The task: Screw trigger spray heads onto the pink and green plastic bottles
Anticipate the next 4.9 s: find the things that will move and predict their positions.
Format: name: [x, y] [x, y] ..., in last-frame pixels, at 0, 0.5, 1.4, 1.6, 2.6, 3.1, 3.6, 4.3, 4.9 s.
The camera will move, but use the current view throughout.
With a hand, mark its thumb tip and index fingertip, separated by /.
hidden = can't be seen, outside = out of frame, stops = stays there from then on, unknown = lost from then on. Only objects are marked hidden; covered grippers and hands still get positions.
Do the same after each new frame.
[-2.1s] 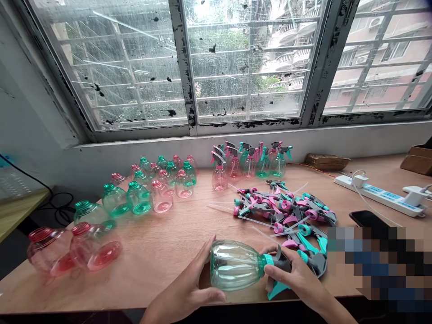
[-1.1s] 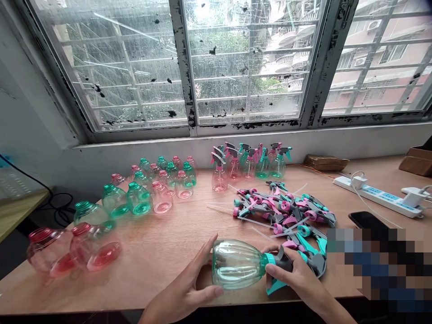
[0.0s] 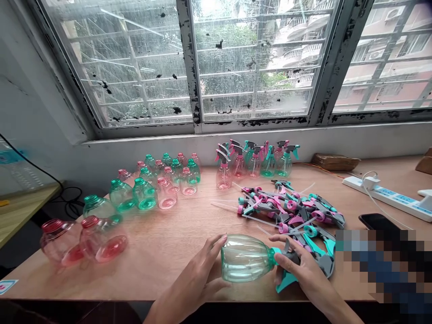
green spray bottle with teal trigger head: [252, 259] [272, 223] [244, 170] stops
pink plastic bottle: [103, 238] [103, 238] [103, 238] [103, 238] [103, 238] [160, 232] [223, 245] [252, 240] [244, 244]
pink and gray trigger spray head: hidden hidden hidden hidden hidden hidden hidden [308, 196] [311, 272]
left hand: [225, 280]/[227, 238] [226, 275]/[216, 228] [224, 276]/[224, 236] [225, 277]/[225, 236] [174, 226]/[174, 206] [172, 225]/[165, 205] [232, 250]/[230, 225] [245, 274]/[236, 228] [244, 261]/[237, 226]
right hand: [274, 250]/[270, 240] [297, 238]/[301, 230] [248, 163]/[248, 160] [246, 163]/[247, 159] [262, 185]/[267, 185] [271, 207]/[273, 205] [302, 236]/[297, 231] [294, 194]/[303, 190] [311, 268]/[306, 251]

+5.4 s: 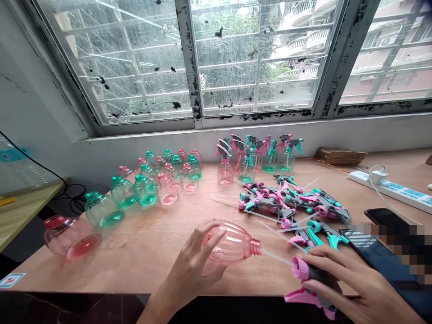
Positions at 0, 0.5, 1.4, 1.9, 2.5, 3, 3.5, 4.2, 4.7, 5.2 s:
pink plastic bottle: [230, 243] [240, 241] [243, 245] [241, 248] [240, 251] stops
pink and gray trigger spray head: [297, 262] [282, 257] [285, 257] [287, 259] stops
left hand: [220, 258]/[226, 232] [226, 250]/[213, 216] [236, 259]/[232, 229] [235, 275]/[223, 222] [236, 284]/[218, 223] [234, 275]/[219, 221] [236, 283]/[220, 222] [234, 281]/[217, 222] [233, 282]/[219, 222] [232, 286]/[220, 223]

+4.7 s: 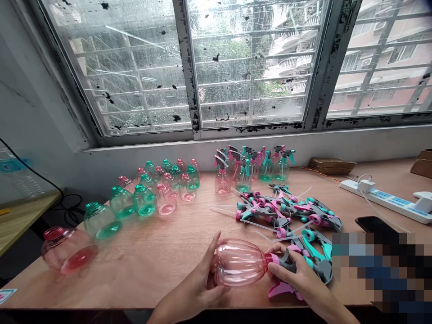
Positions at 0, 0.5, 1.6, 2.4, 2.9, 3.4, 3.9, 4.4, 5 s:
right hand: [269, 263]/[268, 255] [268, 266]/[267, 258] [268, 265]/[267, 257] [269, 273]/[266, 263] [268, 270]/[267, 263] stops

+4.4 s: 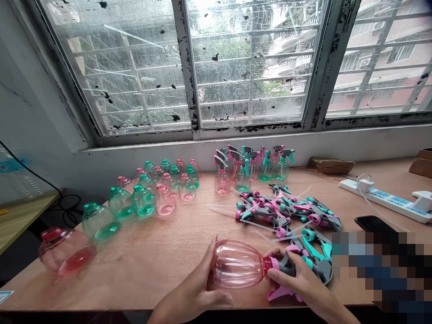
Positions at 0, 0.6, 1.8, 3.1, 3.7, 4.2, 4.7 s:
left hand: [232, 300]/[216, 234] [231, 301]/[218, 234] [226, 292]/[215, 234] [228, 288]/[218, 235] [231, 297]/[218, 234] [229, 290]/[218, 236] [228, 282]/[218, 234]
right hand: [267, 269]/[267, 261] [268, 268]/[267, 262] [267, 268]/[267, 265] [268, 265]/[271, 268] [271, 257]/[276, 283] [267, 268]/[267, 262] [267, 264]/[267, 260]

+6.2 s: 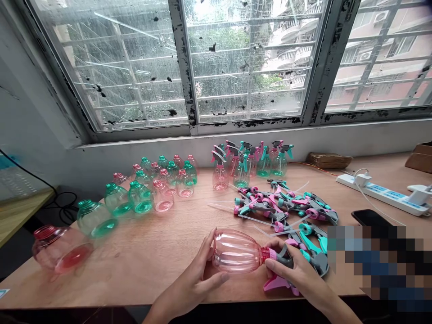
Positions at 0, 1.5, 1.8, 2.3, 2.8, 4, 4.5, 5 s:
pink plastic bottle: [238, 251] [238, 258] stops
left hand: [225, 274]/[215, 229] [219, 276]/[217, 232] [225, 288]/[218, 232] [223, 294]/[215, 232] [223, 285]/[217, 233] [224, 285]/[214, 230] [223, 290]/[215, 232] [222, 292]/[217, 235]

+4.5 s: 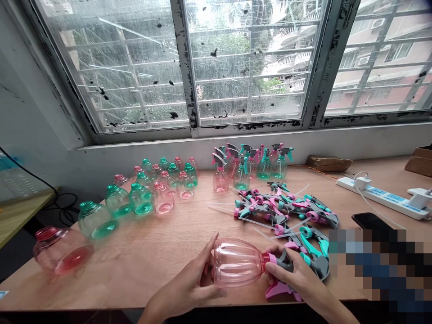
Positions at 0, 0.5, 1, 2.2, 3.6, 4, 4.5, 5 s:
left hand: [223, 293]/[215, 235] [223, 295]/[217, 237] [220, 287]/[212, 233] [221, 287]/[211, 232] [223, 295]/[212, 234] [220, 286]/[212, 232] stops

